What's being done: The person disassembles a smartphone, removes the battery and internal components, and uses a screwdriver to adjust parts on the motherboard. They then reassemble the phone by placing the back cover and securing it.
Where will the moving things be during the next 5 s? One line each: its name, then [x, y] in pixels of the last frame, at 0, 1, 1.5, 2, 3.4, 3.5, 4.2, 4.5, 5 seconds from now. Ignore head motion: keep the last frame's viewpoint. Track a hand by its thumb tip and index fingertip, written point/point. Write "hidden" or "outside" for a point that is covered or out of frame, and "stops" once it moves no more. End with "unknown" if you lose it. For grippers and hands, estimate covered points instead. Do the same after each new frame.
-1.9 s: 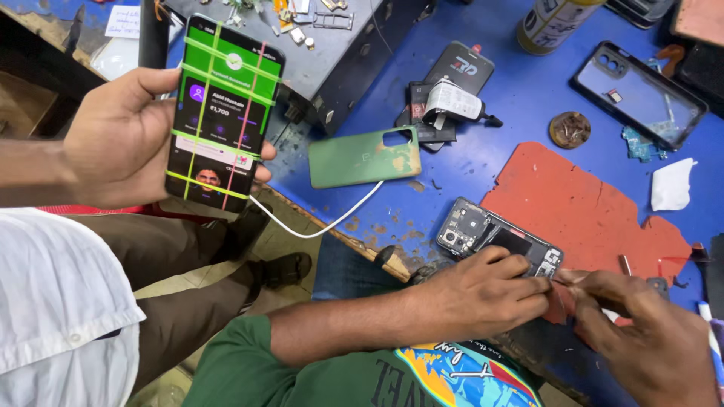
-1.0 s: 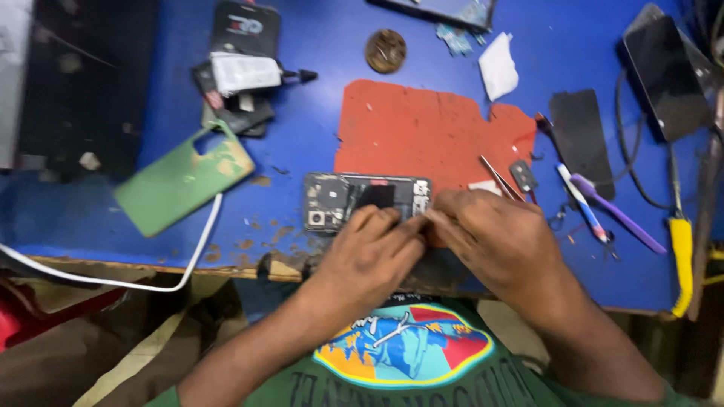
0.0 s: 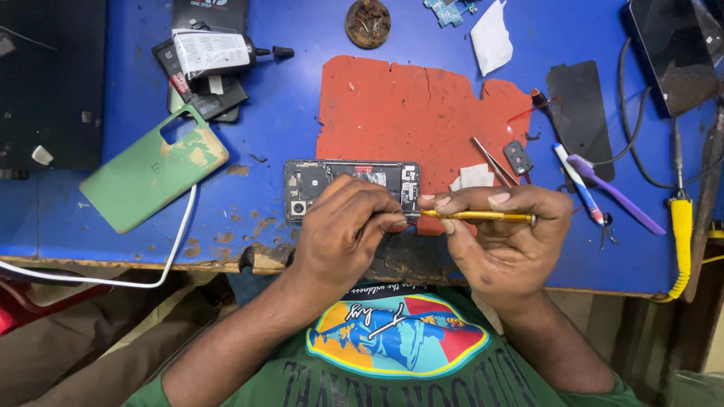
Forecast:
gold precision screwdriver: [473, 215] [462, 175] [452, 172] hidden [480, 183] [467, 208] [448, 214] [435, 221] [442, 218]
left hand: [402, 217]/[393, 209] [379, 221]/[383, 198] [375, 223]/[382, 200] [379, 226]/[385, 197] [384, 213]/[372, 204] [386, 211]/[371, 202] [383, 213]/[373, 206] [379, 213]/[375, 205] [380, 212]/[377, 202]
right hand: [449, 223]/[499, 199] [445, 176]/[479, 155] [432, 174]/[461, 153] [416, 182]/[426, 164] [450, 186]/[498, 155] [445, 213]/[494, 188] [430, 222]/[473, 201] [419, 227]/[457, 210] [422, 226]/[456, 207]

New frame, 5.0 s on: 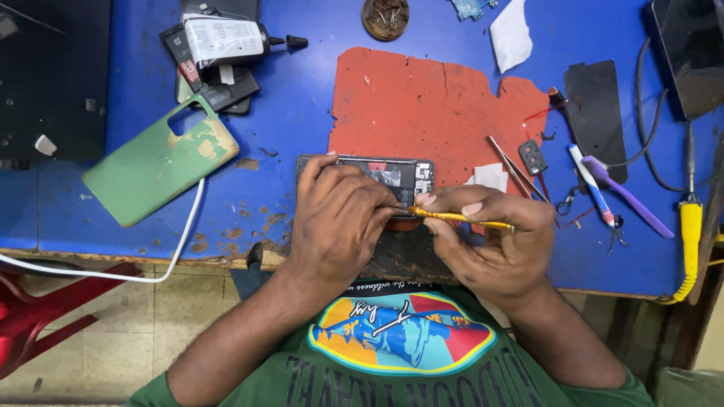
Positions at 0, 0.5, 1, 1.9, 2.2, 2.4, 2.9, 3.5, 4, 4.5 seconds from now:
opened black smartphone: [365, 188] [365, 188] [371, 185] [368, 182] [366, 181] [367, 180] [367, 175] [369, 173] [370, 160] [370, 153]
gold precision screwdriver: [455, 217] [447, 221] [485, 219] [477, 219] [475, 218] [452, 205] [450, 204] hidden hidden [606, 161]
left hand: [390, 210]/[388, 200] [389, 210]/[389, 202] [418, 227]/[412, 167] [412, 215]/[408, 165] [414, 213]/[408, 164] [412, 211]/[408, 164] [411, 207]/[407, 162] [410, 207]/[411, 159] [405, 192]/[414, 148] [400, 195]/[411, 137]
right hand: [433, 225]/[471, 207] [428, 222]/[475, 211] [457, 223]/[496, 205] [465, 223]/[486, 220] [454, 220]/[478, 212] [447, 222]/[466, 207] [441, 217]/[458, 206] [455, 229]/[451, 208] [472, 236]/[469, 208] [574, 163]/[618, 128]

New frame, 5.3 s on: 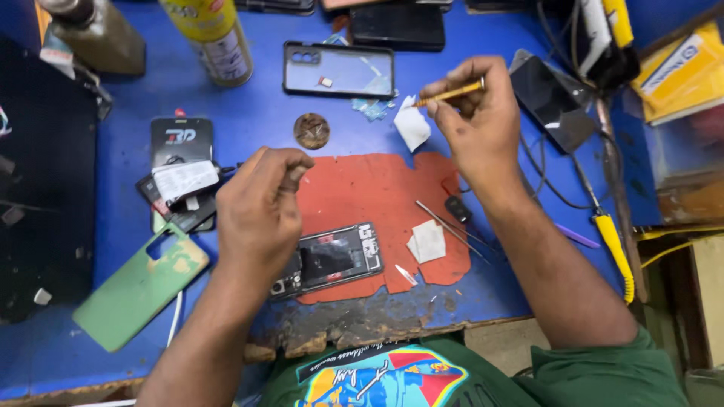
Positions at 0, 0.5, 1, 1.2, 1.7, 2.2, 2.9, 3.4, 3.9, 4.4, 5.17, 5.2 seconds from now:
gold precision screwdriver: [448, 95] [350, 51] [385, 60] [384, 54] [394, 75] [404, 180] [409, 198] [419, 202] [409, 246] [408, 250] [394, 248] [382, 254]
left hand: [294, 173]/[300, 160] [291, 158]/[290, 151] [294, 160]/[291, 149] [311, 170]/[306, 163] [310, 174]/[303, 155] [349, 205]/[342, 197] [356, 207]/[350, 200] [348, 208]/[338, 198] [315, 209]/[319, 199] [312, 206]/[320, 197] [316, 197]/[318, 188] [317, 195]/[317, 186]
right hand: [431, 101]/[455, 76] [344, 59]/[352, 24] [373, 71]/[400, 35] [376, 63]/[393, 33] [383, 85]/[409, 51] [402, 190]/[429, 158] [402, 207]/[430, 188] [410, 208]/[446, 195] [403, 255]/[421, 238] [405, 256]/[417, 240] [380, 261]/[387, 246] [379, 262]/[383, 243]

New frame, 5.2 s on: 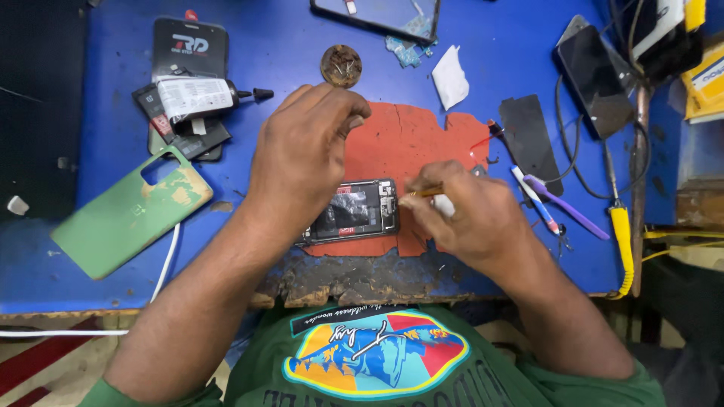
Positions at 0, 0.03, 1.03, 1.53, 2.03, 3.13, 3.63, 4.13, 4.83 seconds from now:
opened black smartphone: [333, 213] [333, 213] [333, 205] [334, 202] [339, 203] [330, 195] [331, 198] [342, 193] [347, 196]
gold precision screwdriver: [428, 193] [414, 198] [417, 187] [439, 182] [461, 176] [426, 218] [447, 203] [446, 215] [457, 214]
left hand: [353, 120]/[359, 109] [355, 118]/[360, 106] [360, 240]/[347, 234] [360, 242]/[340, 236] [354, 228]/[345, 222] [362, 221]/[351, 213] [360, 249]/[338, 173] [337, 232]/[323, 166] [326, 237]/[303, 169]
right hand: [408, 205]/[420, 190] [409, 206]/[417, 186] [402, 200]/[414, 167] [398, 190]/[410, 171] [439, 184]/[479, 147] [405, 227]/[447, 207] [427, 213]/[470, 180] [427, 220]/[449, 204] [435, 218]/[465, 202]

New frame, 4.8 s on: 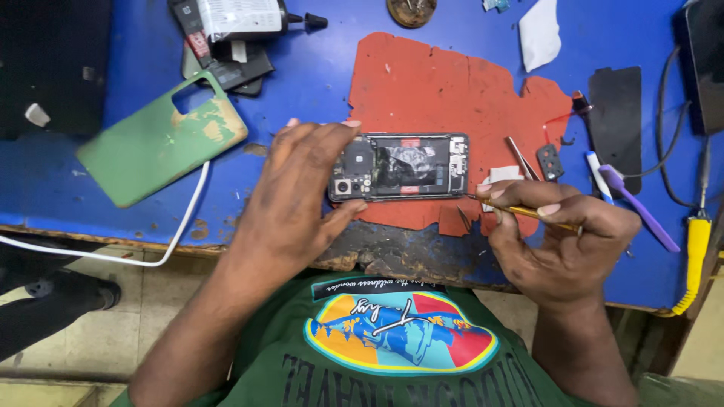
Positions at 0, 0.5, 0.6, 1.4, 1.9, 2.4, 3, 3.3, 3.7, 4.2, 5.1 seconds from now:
opened black smartphone: [398, 167] [425, 166] [425, 166] [425, 162] [427, 158] [427, 164] [426, 165] [427, 167] [428, 164] [432, 161] [436, 159]
gold precision screwdriver: [527, 211] [444, 211] [441, 211] [545, 212] [522, 209] [504, 200] hidden hidden hidden [680, 180] [574, 198]
left hand: [361, 206]/[351, 125] [381, 210]/[387, 125] [378, 210]/[385, 123] [374, 200]/[378, 125] [372, 196]/[380, 117] [371, 200]/[379, 122] [368, 203]/[376, 130] [367, 202]/[377, 132] [369, 201]/[379, 130] [372, 203]/[387, 126] [380, 200]/[398, 123]
right hand: [494, 208]/[545, 202] [431, 211]/[464, 208] [428, 210]/[461, 207] [517, 208]/[562, 205] [504, 206]/[540, 207] [488, 202]/[524, 194] [483, 219]/[510, 216] [485, 208]/[511, 204] [500, 218]/[515, 210] [648, 163]/[702, 164] [611, 217]/[627, 207]

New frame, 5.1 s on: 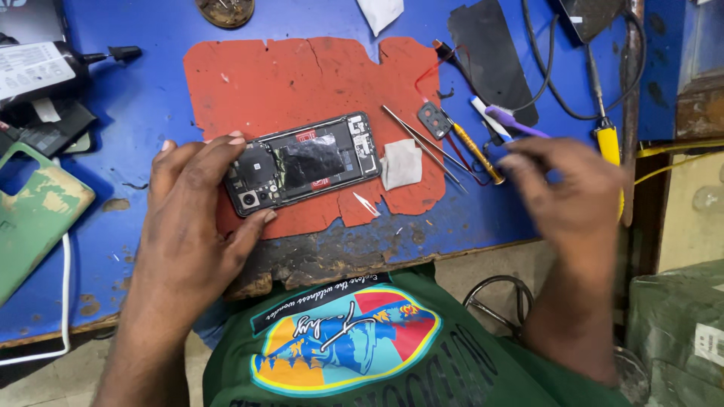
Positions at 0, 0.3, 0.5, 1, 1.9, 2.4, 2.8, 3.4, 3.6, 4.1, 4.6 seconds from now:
opened black smartphone: [302, 163] [302, 162] [289, 171] [285, 169] [251, 173] [301, 176] [306, 170] [309, 169] [309, 169] [272, 184] [289, 183]
gold precision screwdriver: [474, 151] [510, 138] [544, 152] [308, 195] hidden hidden hidden hidden hidden hidden hidden
left hand: [269, 218]/[238, 142] [271, 216]/[237, 142] [271, 219]/[233, 151] [265, 224]/[223, 144] [232, 223]/[224, 124] [212, 128]/[216, 114] [239, 160]/[234, 141] [237, 176]/[242, 151] [238, 174]/[242, 148] [257, 192]/[249, 167] [198, 135]/[199, 130]
right hand: [514, 160]/[523, 147] [527, 160]/[535, 151] [530, 157]/[547, 152] [330, 194]/[323, 174] [282, 208]/[219, 206] [285, 199]/[209, 204] [290, 195]/[216, 206] [281, 185]/[211, 194] [288, 184]/[221, 186] [298, 156]/[260, 140] [291, 138]/[256, 113]

